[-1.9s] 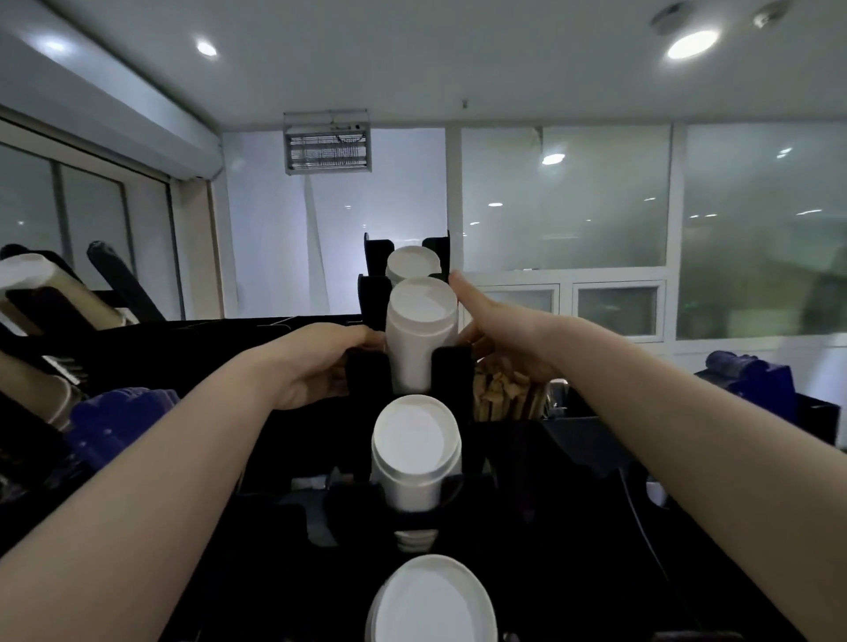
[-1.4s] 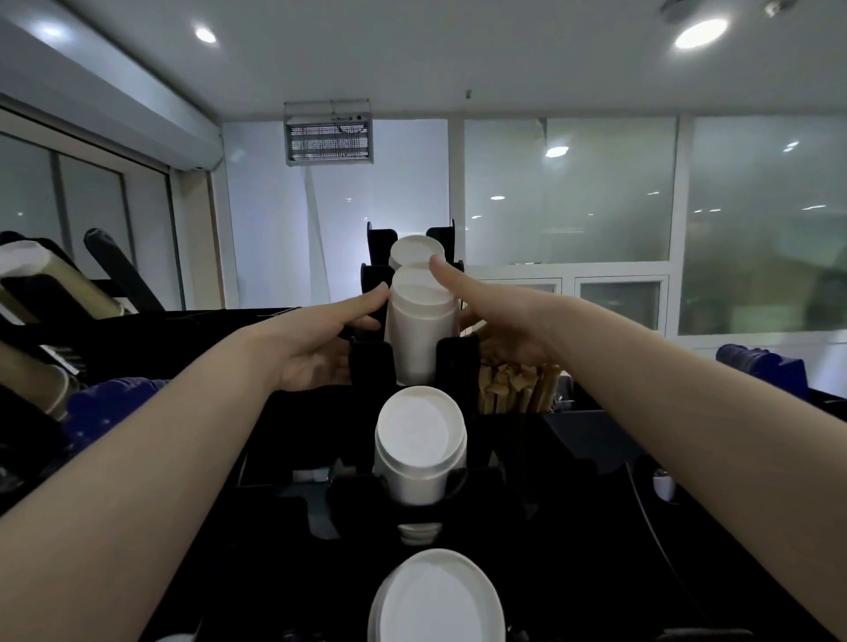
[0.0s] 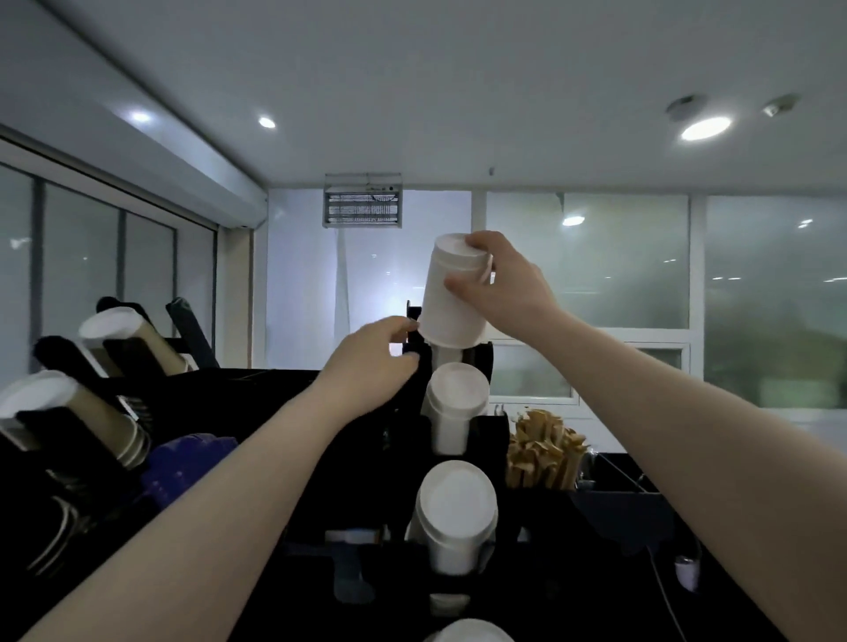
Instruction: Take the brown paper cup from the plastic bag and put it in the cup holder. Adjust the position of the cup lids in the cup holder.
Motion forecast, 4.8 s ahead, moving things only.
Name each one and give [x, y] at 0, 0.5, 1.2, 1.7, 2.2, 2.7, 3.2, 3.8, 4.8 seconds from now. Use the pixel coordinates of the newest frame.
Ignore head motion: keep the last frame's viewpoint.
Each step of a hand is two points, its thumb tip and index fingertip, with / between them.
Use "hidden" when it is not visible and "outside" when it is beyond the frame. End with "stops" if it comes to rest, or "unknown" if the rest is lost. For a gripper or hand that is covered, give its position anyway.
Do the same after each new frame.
stack of white paper cups: [454, 291] [442, 328] [451, 328] stops
left hand: [413, 352]/[418, 318] [431, 379]/[419, 334] [431, 386]/[413, 321] outside/[399, 509] outside unknown
right hand: [450, 273]/[467, 235] [448, 340]/[446, 324] [492, 376]/[456, 362] outside/[547, 552] unknown

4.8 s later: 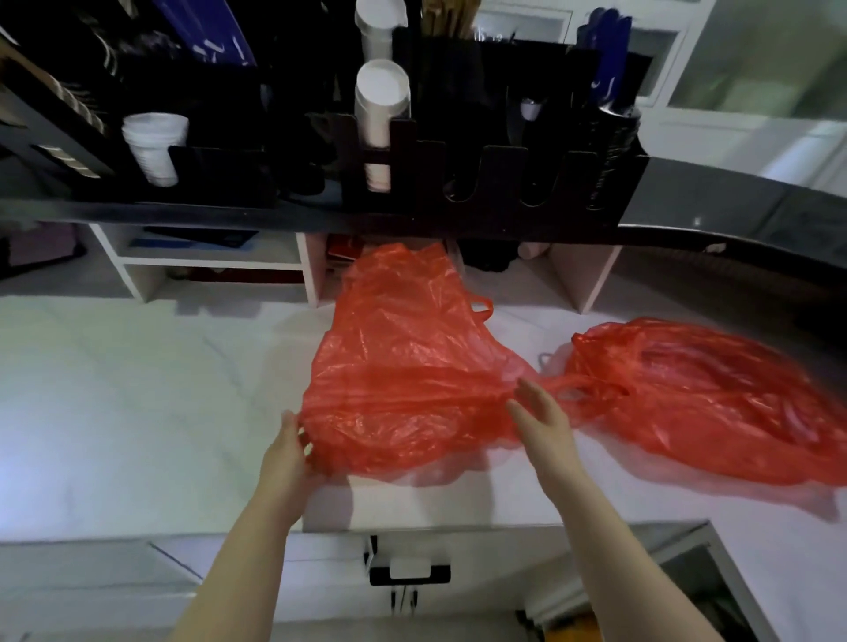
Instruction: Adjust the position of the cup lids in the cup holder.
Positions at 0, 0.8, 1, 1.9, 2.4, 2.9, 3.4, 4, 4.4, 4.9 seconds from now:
red plastic bag: [410, 371] [400, 354] [421, 302] stops
stack of black lids: [613, 130] [613, 130] [613, 130] [625, 114] [608, 114] [615, 105] [567, 98] [539, 122] [536, 147] [534, 175]
left hand: [300, 407]/[326, 413] [311, 367]/[302, 338] [380, 333]/[373, 294] [522, 189]/[520, 130] [518, 181]/[513, 136] [520, 181]/[515, 137] [522, 176]/[512, 125] stops
right hand: [507, 404]/[519, 379] [463, 371]/[452, 352] [480, 337]/[468, 320] [606, 131]/[621, 94] [591, 134]/[599, 83] [597, 130]/[607, 71] [552, 127]/[567, 59] [526, 158]/[534, 86] [524, 171]/[531, 104] [525, 198]/[521, 153]

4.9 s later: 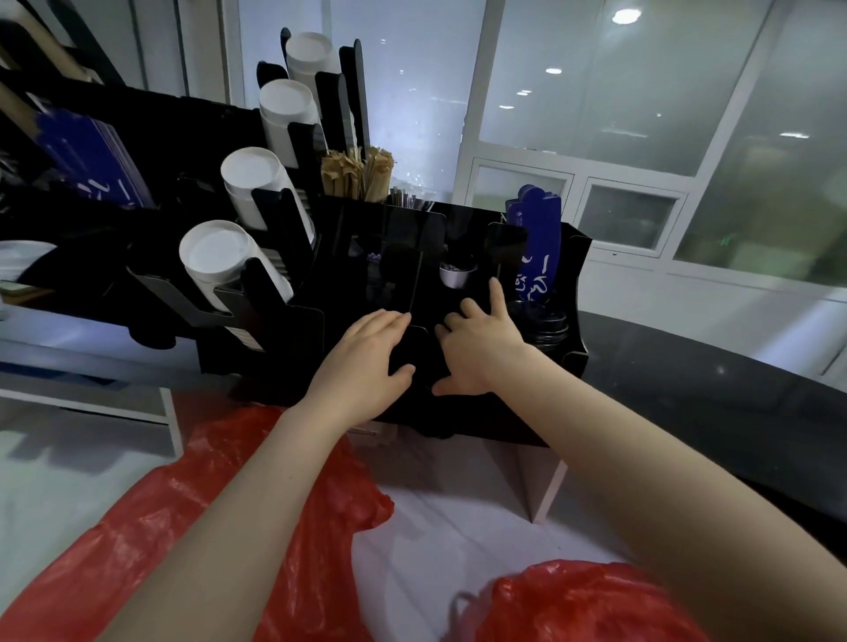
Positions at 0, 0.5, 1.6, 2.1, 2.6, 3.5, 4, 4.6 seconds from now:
stack of black lids: [545, 326] [545, 326] [549, 328] [557, 318] [532, 274] [339, 319] [342, 343] [341, 349]
left hand: [413, 356]/[409, 299] [410, 359]/[409, 301] [414, 370]/[426, 309] [414, 371]/[427, 311] [400, 383]/[393, 309] [252, 435]/[259, 365] [245, 435]/[243, 366] [240, 446]/[239, 379]
right hand: [430, 381]/[438, 322] [447, 385]/[448, 355] [515, 354]/[512, 300] [522, 334]/[521, 284] [502, 300]/[508, 243] [335, 343]/[345, 284] [326, 360]/[353, 326] [353, 351]/[335, 330]

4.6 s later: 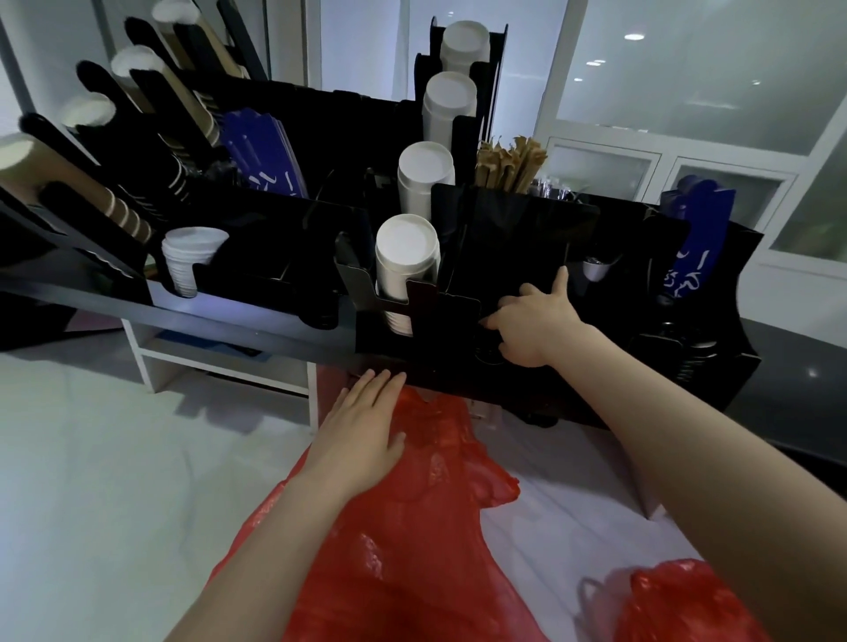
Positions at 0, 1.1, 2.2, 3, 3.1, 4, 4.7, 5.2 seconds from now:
stack of black lids: [695, 349] [695, 349] [705, 345] [589, 268] [527, 268] [227, 155] [324, 281] [336, 300]
left hand: [405, 423]/[402, 361] [540, 366]/[554, 298] [548, 361]/[566, 311] [465, 379]/[480, 318] [422, 379]/[434, 317] [235, 334]/[241, 274] [236, 318]/[247, 267] [234, 317]/[247, 267]
right hand: [499, 340]/[476, 319] [703, 336]/[712, 284] [695, 345]/[698, 298] [593, 312]/[606, 257] [534, 314]/[545, 254] [250, 210]/[271, 158] [332, 288]/[337, 263] [321, 312]/[324, 279]

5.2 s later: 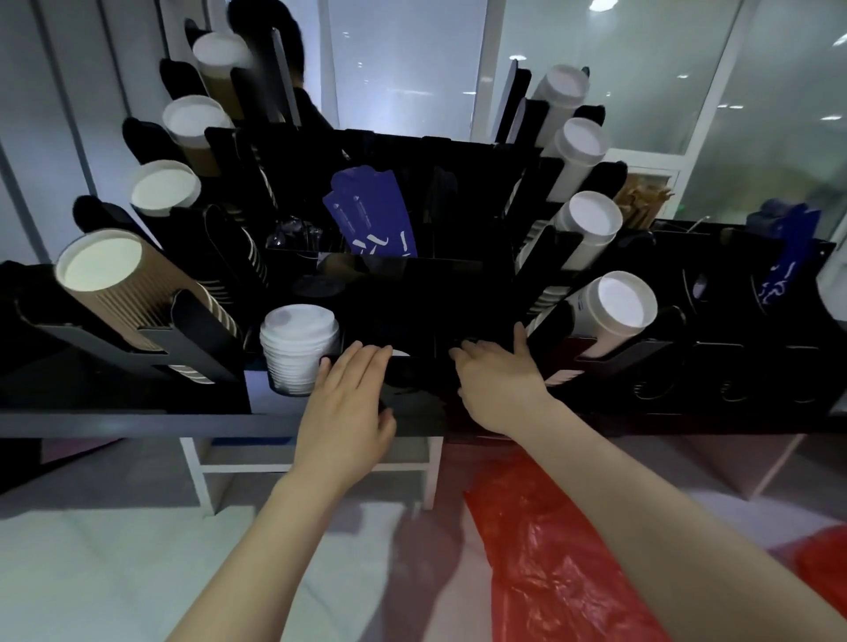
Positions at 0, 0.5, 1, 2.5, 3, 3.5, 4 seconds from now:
stack of white lids: [299, 330] [299, 330] [295, 330] [297, 284] [292, 331] [279, 318] [368, 298]
left hand: [384, 409]/[386, 347] [391, 399]/[384, 333] [296, 436]/[277, 360] [306, 432]/[292, 362] [282, 446]/[265, 376] [280, 449]/[265, 381] [296, 443]/[285, 375]
right hand: [463, 380]/[450, 342] [460, 377]/[461, 335] [309, 346]/[300, 297] [305, 303]/[314, 245] [298, 352]/[292, 311] [294, 332]/[292, 293] [380, 314]/[385, 268]

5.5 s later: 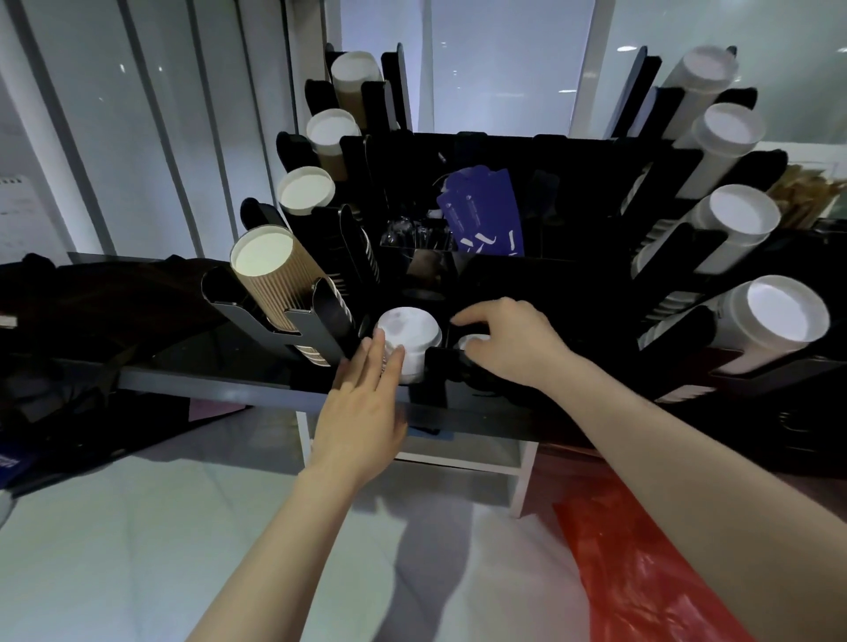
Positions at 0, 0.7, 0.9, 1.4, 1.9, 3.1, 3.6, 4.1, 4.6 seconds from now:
stack of white lids: [408, 331] [396, 332] [396, 333] [397, 304] [492, 301] [479, 336] [483, 335] [480, 335] [482, 315]
left hand: [402, 407]/[395, 340] [388, 432]/[381, 366] [389, 432]/[382, 366] [395, 422]/[392, 359] [415, 408]/[411, 348] [429, 397]/[420, 340] [424, 399]/[416, 341] [425, 398]/[417, 338] [413, 398]/[404, 340]
right hand: [465, 336]/[448, 319] [413, 346]/[417, 352] [401, 346]/[396, 328] [411, 311]/[407, 289] [504, 319]/[510, 292] [479, 346]/[480, 337] [501, 323]/[498, 329] [468, 344]/[495, 344] [489, 314]/[492, 309]

